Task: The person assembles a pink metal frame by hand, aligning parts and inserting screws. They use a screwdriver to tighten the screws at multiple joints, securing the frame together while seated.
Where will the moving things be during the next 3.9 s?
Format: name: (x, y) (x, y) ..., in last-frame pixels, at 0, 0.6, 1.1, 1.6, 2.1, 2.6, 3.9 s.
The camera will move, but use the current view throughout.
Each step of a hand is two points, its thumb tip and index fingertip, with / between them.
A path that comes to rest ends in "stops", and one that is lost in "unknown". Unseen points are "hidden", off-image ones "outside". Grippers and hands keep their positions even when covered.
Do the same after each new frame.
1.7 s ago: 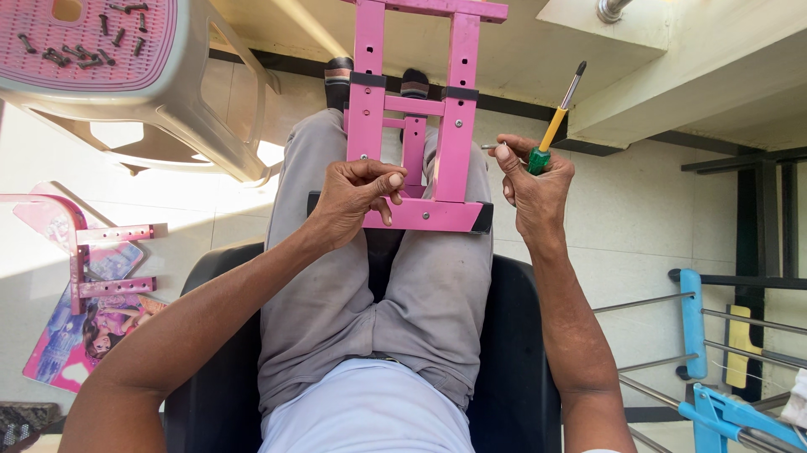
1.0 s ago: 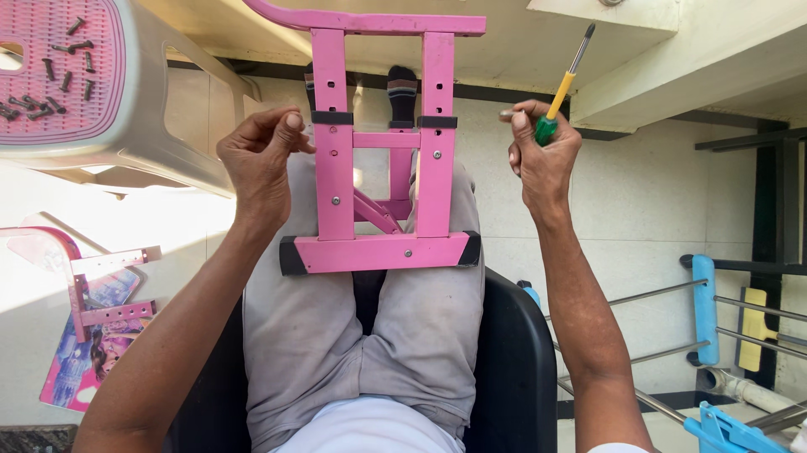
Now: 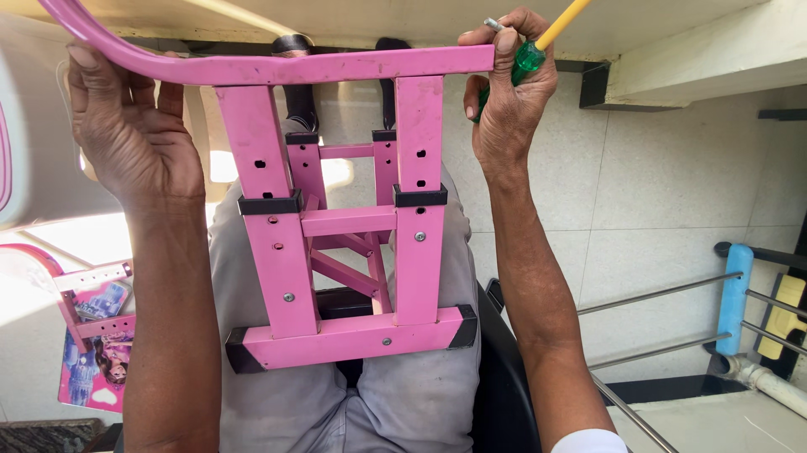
pink metal frame: (349, 220) (356, 244) (361, 216) (365, 216) (363, 207) stops
green and yellow screwdriver: (562, 21) (612, 156) (520, 223) (464, 221) (418, 233) (422, 235) (417, 223)
small metal screw: (493, 24) (523, 153) (461, 236) (434, 228) hidden hidden hidden
left hand: (80, 58)/(106, 55) (306, 253)/(317, 237) (390, 242)/(400, 245) (416, 197)/(419, 197) (419, 203)/(423, 199) (421, 204)/(425, 202) (417, 194)/(422, 191)
right hand: (508, 43)/(500, 26) (536, 161)/(543, 140) (472, 242)/(478, 218) (436, 236)/(447, 216) (428, 230)/(426, 221) (425, 231)/(426, 221) (436, 233)/(430, 221)

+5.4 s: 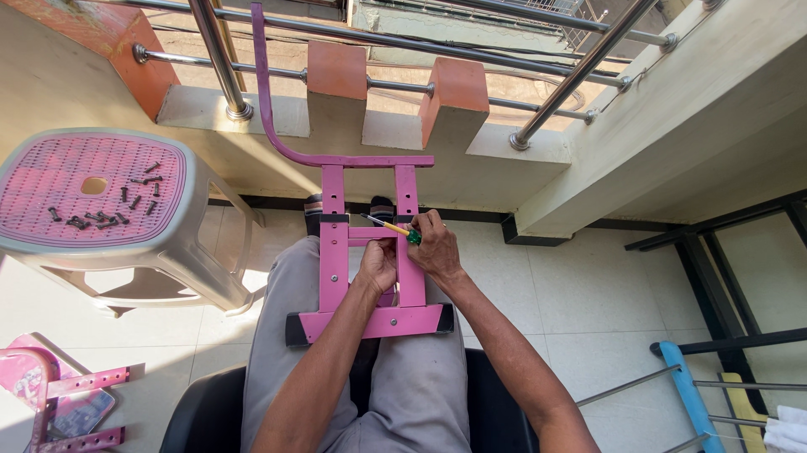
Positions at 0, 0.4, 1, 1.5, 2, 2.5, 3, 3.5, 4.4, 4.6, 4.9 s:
green and yellow screwdriver: (395, 228) (394, 223) (410, 222) stops

